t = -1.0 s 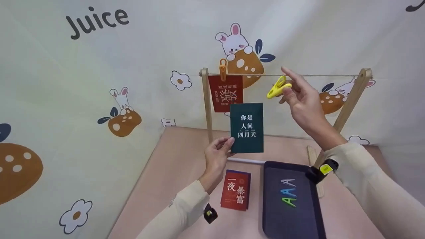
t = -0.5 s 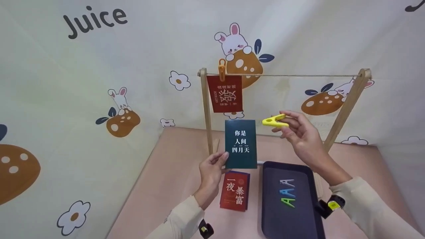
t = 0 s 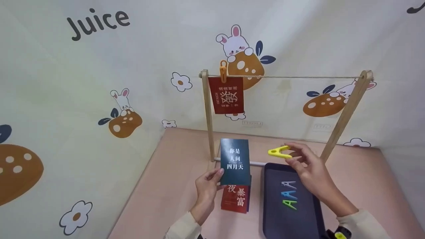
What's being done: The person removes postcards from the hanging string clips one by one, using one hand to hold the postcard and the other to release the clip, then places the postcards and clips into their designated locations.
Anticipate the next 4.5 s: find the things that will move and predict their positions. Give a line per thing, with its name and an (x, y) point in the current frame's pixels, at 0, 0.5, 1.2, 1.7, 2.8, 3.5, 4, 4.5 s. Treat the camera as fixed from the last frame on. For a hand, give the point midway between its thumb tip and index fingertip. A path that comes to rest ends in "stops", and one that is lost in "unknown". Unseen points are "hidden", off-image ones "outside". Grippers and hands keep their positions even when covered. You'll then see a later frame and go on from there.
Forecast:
dark green postcard: (235, 162) (237, 179) (237, 199) stops
yellow clip: (279, 153) (283, 187) (290, 214) stops
left hand: (220, 171) (223, 187) (222, 204) (223, 203) (207, 195) (202, 156) (208, 128) (213, 114)
right hand: (283, 154) (287, 189) (293, 218) (294, 221) (291, 207) (290, 171) (261, 128) (234, 98)

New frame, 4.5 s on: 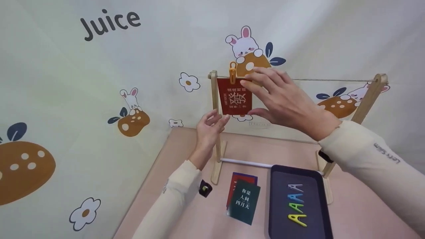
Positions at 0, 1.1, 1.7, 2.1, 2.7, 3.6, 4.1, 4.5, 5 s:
red "get rich" postcard: (235, 96) (235, 96) (234, 101) (235, 103) (237, 108) (242, 125) (236, 141) (236, 154) (233, 177)
orange clip: (232, 72) (232, 72) (233, 73) (235, 73) (242, 68) (259, 94) (269, 126) (277, 153) (294, 183)
left hand: (220, 115) (226, 116) (221, 119) (221, 122) (222, 127) (224, 143) (220, 156) (219, 169) (216, 190)
right hand: (243, 100) (225, 66) (224, 71) (228, 73) (235, 64) (258, 93) (273, 126) (281, 155) (297, 187)

